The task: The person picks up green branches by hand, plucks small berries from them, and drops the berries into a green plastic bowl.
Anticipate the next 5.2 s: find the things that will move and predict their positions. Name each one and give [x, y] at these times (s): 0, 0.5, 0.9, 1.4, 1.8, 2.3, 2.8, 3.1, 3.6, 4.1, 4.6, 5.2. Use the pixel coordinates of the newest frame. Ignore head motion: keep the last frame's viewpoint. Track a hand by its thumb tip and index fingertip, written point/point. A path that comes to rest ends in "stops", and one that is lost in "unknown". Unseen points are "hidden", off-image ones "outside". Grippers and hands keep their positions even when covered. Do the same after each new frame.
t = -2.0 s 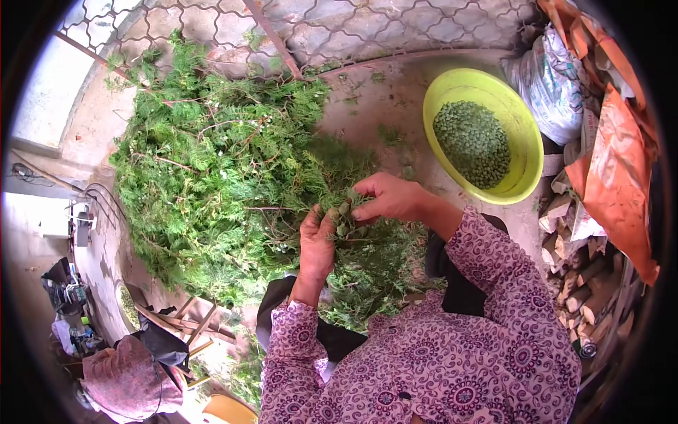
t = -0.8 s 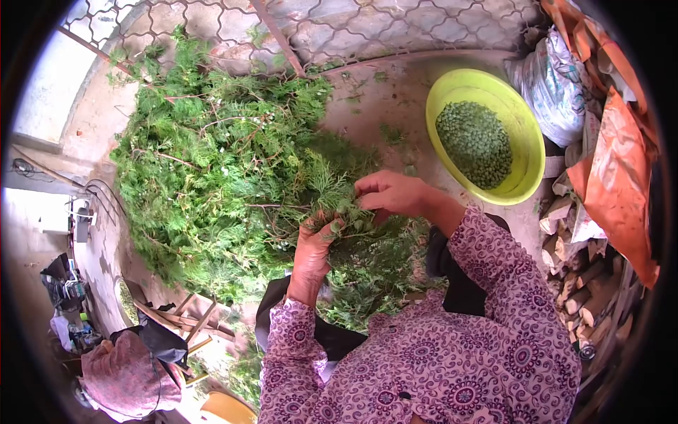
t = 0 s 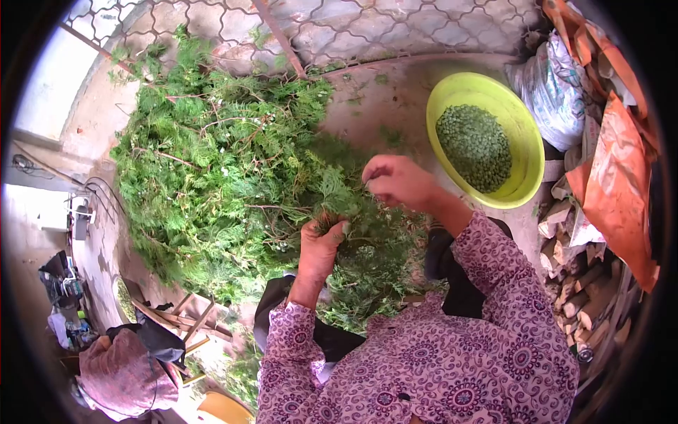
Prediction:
leafy green cypress branch: [343, 206] [337, 207] [338, 202] [336, 203] [339, 202] [339, 199] [341, 196] [336, 197] [333, 196] [336, 199] [340, 200] [332, 203]
left hand: [348, 224]/[348, 217] [347, 222]/[348, 217] [346, 218]/[347, 210] [342, 217]/[344, 211] [342, 213]/[344, 207] [340, 213]/[342, 210] [342, 208]/[344, 204] [336, 211]/[339, 200] [351, 213]/[347, 201] [352, 224]/[348, 211] [354, 226]/[355, 213] [323, 208]/[328, 206]
right hand: [370, 187]/[372, 185] [354, 215]/[354, 208] [352, 204]/[352, 210] [352, 209]/[348, 209] [355, 223]/[349, 212] [446, 117]/[446, 98] [376, 211]/[369, 200] [369, 217]/[370, 210] [359, 199]/[361, 201] [353, 205]/[358, 212] [366, 223]/[370, 218] [374, 189]/[366, 188]

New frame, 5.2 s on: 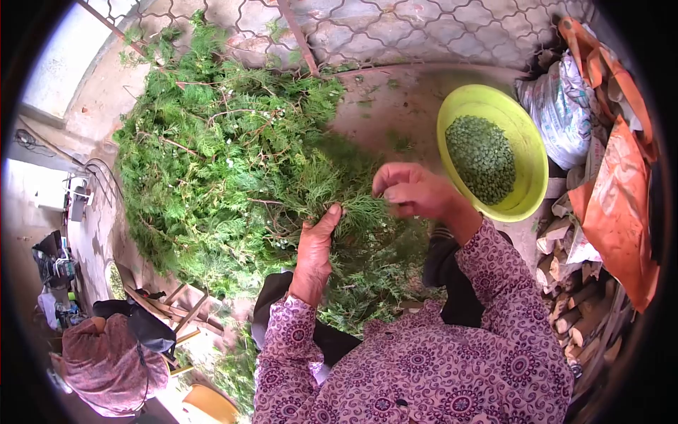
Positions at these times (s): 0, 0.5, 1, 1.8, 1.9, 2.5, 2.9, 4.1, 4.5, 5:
leafy green cypress branch: [343, 204] [335, 199] [352, 205] [414, 264] [411, 269] [447, 299] [435, 254] [447, 233] [448, 256] [426, 268]
left hand: [335, 207]/[338, 205] [340, 209]/[339, 204] [365, 228]/[364, 217] [398, 285]/[377, 263] [376, 300]/[352, 279] [370, 373]/[368, 376] [340, 285]/[349, 285] [441, 298]/[437, 283] [454, 303]/[448, 293] [393, 270]/[393, 262]
right hand: [390, 192]/[382, 191] [363, 221]/[357, 210] [375, 227]/[371, 214] [488, 169]/[489, 156] [516, 148]/[521, 136] [476, 208]/[461, 218] [475, 199]/[462, 200] [474, 173]/[462, 169] [442, 211]/[435, 226] [441, 281]/[439, 266]

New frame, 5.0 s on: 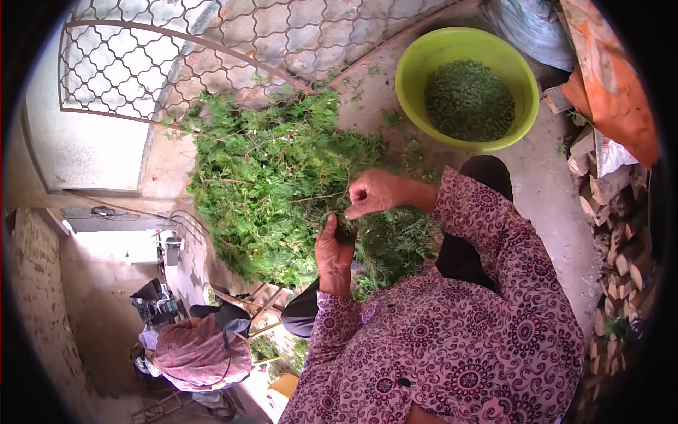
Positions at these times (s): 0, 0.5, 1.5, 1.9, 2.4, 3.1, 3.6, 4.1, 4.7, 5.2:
leafy green cypress branch: [355, 210] [353, 209] [367, 215] [372, 191] [333, 197] [333, 194] [331, 192] [330, 195] [327, 196] [251, 341]
left hand: [330, 216]/[334, 211] [328, 212]/[333, 207] [353, 243]/[357, 237] [348, 249]/[344, 236] [337, 205]/[343, 200] [289, 229]/[295, 215] [290, 236]/[293, 218] [298, 238]/[298, 220] [278, 242]/[284, 223] [249, 362]/[245, 363]
right hand: [351, 215]/[364, 205] [349, 216]/[355, 217] [351, 204]/[363, 211] [360, 170]/[362, 170] [350, 223]/[341, 209] [380, 110]/[376, 120] [375, 117]/[374, 126] [375, 118]/[375, 129] [378, 118]/[375, 126] [381, 114]/[380, 127]

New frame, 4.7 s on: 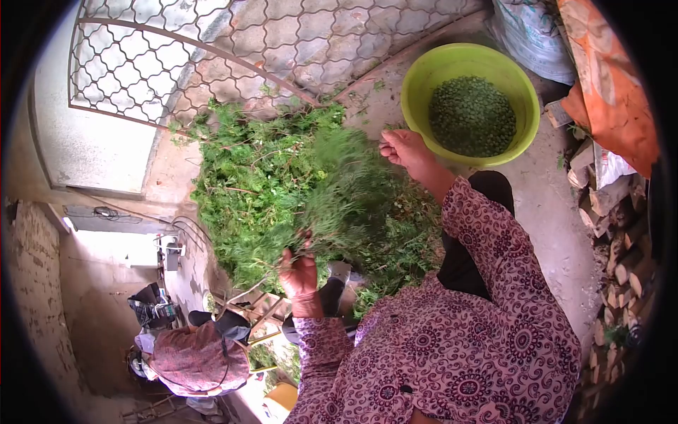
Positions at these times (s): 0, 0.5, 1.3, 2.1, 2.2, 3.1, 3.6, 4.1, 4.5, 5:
leafy green cypress branch: [333, 208] [251, 348] hidden hidden hidden hidden hidden hidden hidden hidden
small green sprig with berries: hidden hidden hidden hidden hidden hidden [376, 234] [348, 238] [315, 203] [311, 210]
left hand: [283, 251]/[290, 233] [248, 369]/[243, 370] [253, 325]/[253, 322] [286, 215]/[279, 206] [283, 213]/[276, 204] [294, 214]/[286, 203] [307, 221]/[305, 215] [336, 245]/[342, 236] [319, 226]/[324, 218] [317, 228]/[320, 227]
right hand: [384, 133]/[381, 140] [387, 129]/[385, 142] [395, 183]/[406, 189] [386, 242]/[395, 233] [388, 240]/[396, 231] [383, 242]/[392, 235] [375, 222]/[378, 230] [353, 218]/[348, 231] [346, 209]/[349, 206] [322, 226]/[323, 218]

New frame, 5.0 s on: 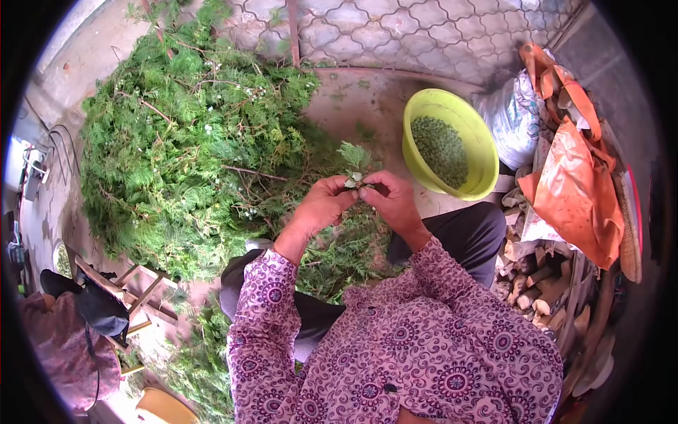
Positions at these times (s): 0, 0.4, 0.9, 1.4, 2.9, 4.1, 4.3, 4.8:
small green sprig with berries: [355, 167] [357, 176] [359, 193] [382, 202] hidden hidden hidden hidden
left hand: [358, 194]/[361, 193] [358, 191]/[363, 190] [359, 203]/[361, 207] [360, 212]/[365, 210] [310, 149]/[310, 147] [251, 135]/[259, 134] [250, 138]/[257, 137] [248, 132]/[255, 131]
right hand: [363, 193]/[364, 184] [390, 179]/[389, 171] [364, 192]/[363, 186] [380, 186]/[375, 184] [334, 275]/[341, 273] [318, 255]/[318, 253] [319, 253]/[320, 252] [336, 238]/[339, 239]

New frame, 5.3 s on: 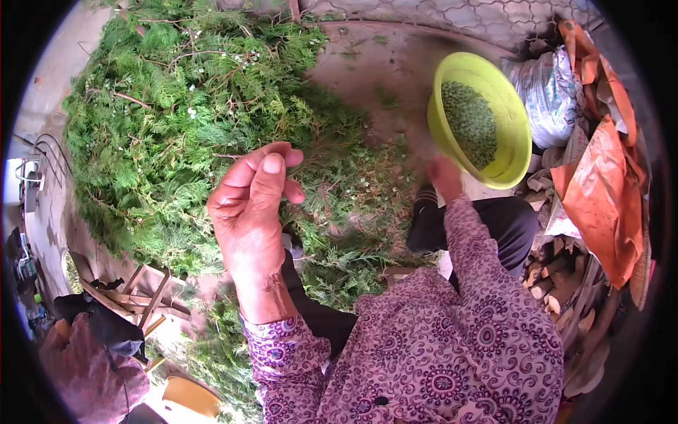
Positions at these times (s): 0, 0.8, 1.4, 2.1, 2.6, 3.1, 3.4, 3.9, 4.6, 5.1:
left hand: [269, 157]/[283, 147] [364, 142]/[359, 140] [367, 142]/[361, 143] [370, 145]/[363, 146] [368, 153]/[363, 153] [363, 148]/[361, 147] [343, 150]/[348, 145] [334, 151]/[335, 142] [347, 157]/[346, 148] [343, 155]/[341, 151]
right hand: [434, 163]/[434, 164] [403, 192]/[406, 194] [407, 180]/[410, 180] [399, 179]/[403, 180] [402, 156]/[405, 158] [411, 163]/[409, 162] [467, 136]/[456, 134] [386, 203]/[388, 204] [392, 210]/[391, 212] [377, 207]/[378, 207]

